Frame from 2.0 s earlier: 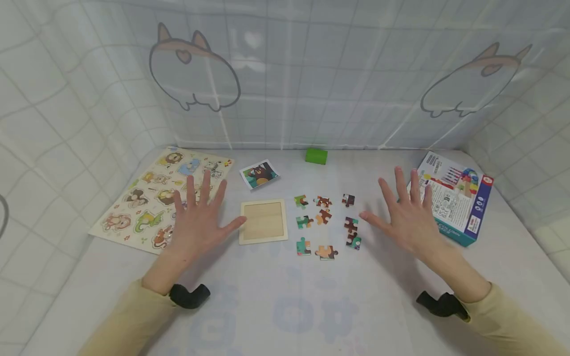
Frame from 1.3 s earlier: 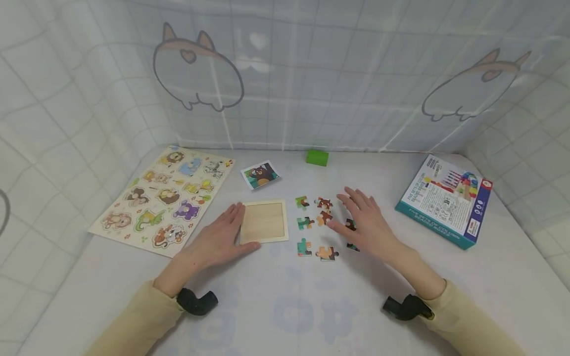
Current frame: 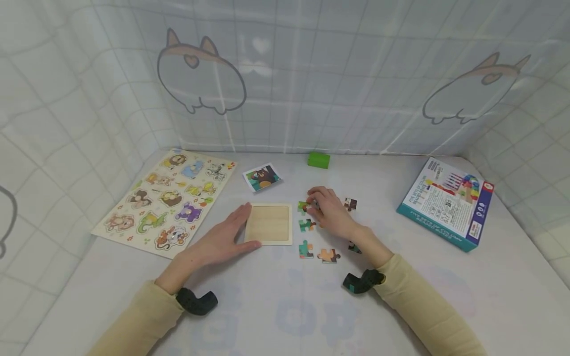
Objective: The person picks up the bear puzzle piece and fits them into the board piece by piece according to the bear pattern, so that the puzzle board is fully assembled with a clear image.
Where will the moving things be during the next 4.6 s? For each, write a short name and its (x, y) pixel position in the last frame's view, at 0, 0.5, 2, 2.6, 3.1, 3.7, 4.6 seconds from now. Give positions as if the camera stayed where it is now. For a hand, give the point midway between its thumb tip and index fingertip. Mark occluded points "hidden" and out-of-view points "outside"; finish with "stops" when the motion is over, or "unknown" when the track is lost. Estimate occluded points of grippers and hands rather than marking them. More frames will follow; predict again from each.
light green corner puzzle piece: (304, 206) (303, 205) (266, 210) (258, 212) stops
right hand: (300, 207) (301, 207) (261, 211) (254, 212) stops

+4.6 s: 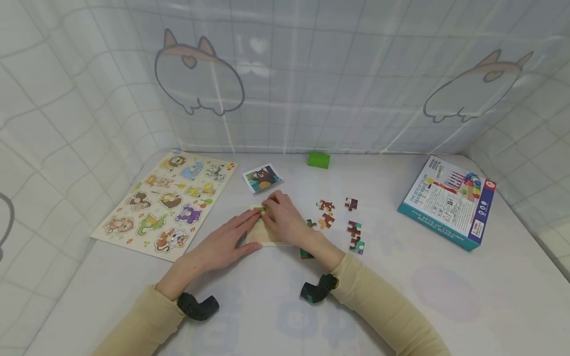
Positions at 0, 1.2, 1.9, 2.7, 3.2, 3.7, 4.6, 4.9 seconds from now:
brown bear face puzzle piece: (326, 206) (326, 206) (325, 205) (326, 206) (327, 205) (327, 206) (316, 203) (303, 205)
right hand: (253, 211) (313, 204) (323, 206) (323, 208) (324, 207) (325, 208) (314, 207) (300, 208)

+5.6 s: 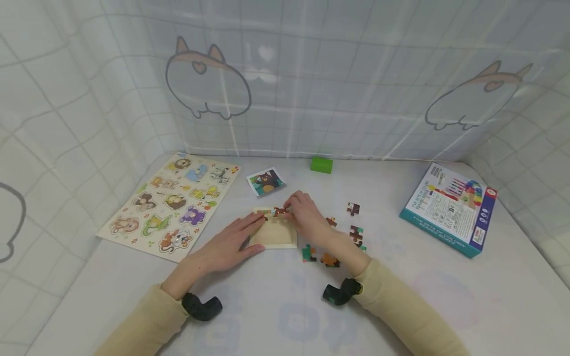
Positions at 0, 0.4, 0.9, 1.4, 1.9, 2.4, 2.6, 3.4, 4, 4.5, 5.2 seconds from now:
right hand: (276, 213) (270, 214) (271, 215) (269, 215) (268, 216) (269, 217) (269, 217) (271, 213) (321, 209) (345, 208) (349, 208)

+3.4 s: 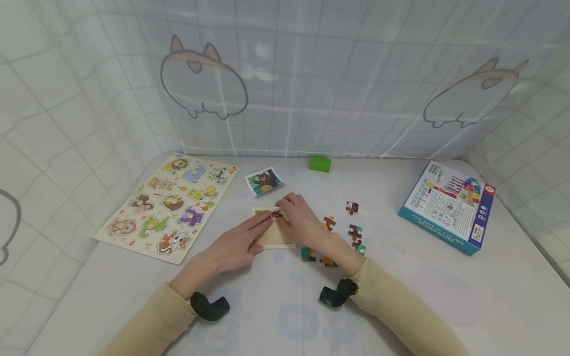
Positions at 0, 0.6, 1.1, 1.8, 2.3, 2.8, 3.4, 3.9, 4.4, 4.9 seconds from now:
dark brown and white corner puzzle piece: hidden hidden (353, 205) (352, 207) (352, 207) (352, 207) (317, 206) (292, 208) (286, 211) (285, 213)
right hand: (269, 213) (319, 209) (343, 207) (348, 208) (348, 209) (348, 208) (312, 209) (285, 210) (279, 213) (279, 214)

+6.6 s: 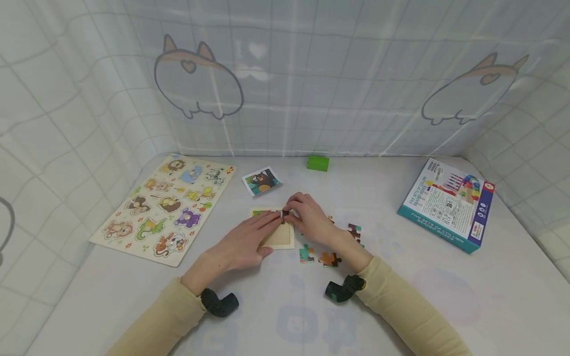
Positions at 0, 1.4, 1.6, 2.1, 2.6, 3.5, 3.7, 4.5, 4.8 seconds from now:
teal green edge puzzle piece: (305, 229) (305, 229) (305, 229) (306, 228) (306, 228) (306, 227) (304, 226) (267, 226) (261, 224)
right hand: (276, 216) (294, 217) (299, 224) (302, 230) (303, 230) (303, 229) (301, 227) (264, 227) (258, 226)

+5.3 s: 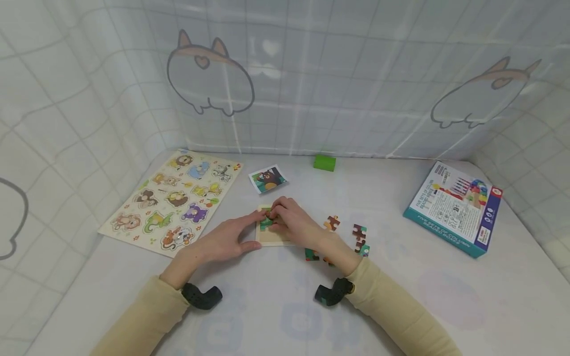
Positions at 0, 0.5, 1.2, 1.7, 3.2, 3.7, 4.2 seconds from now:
right hand: (261, 226) (261, 228) (262, 227) (272, 218) (293, 213) (328, 217) (328, 229)

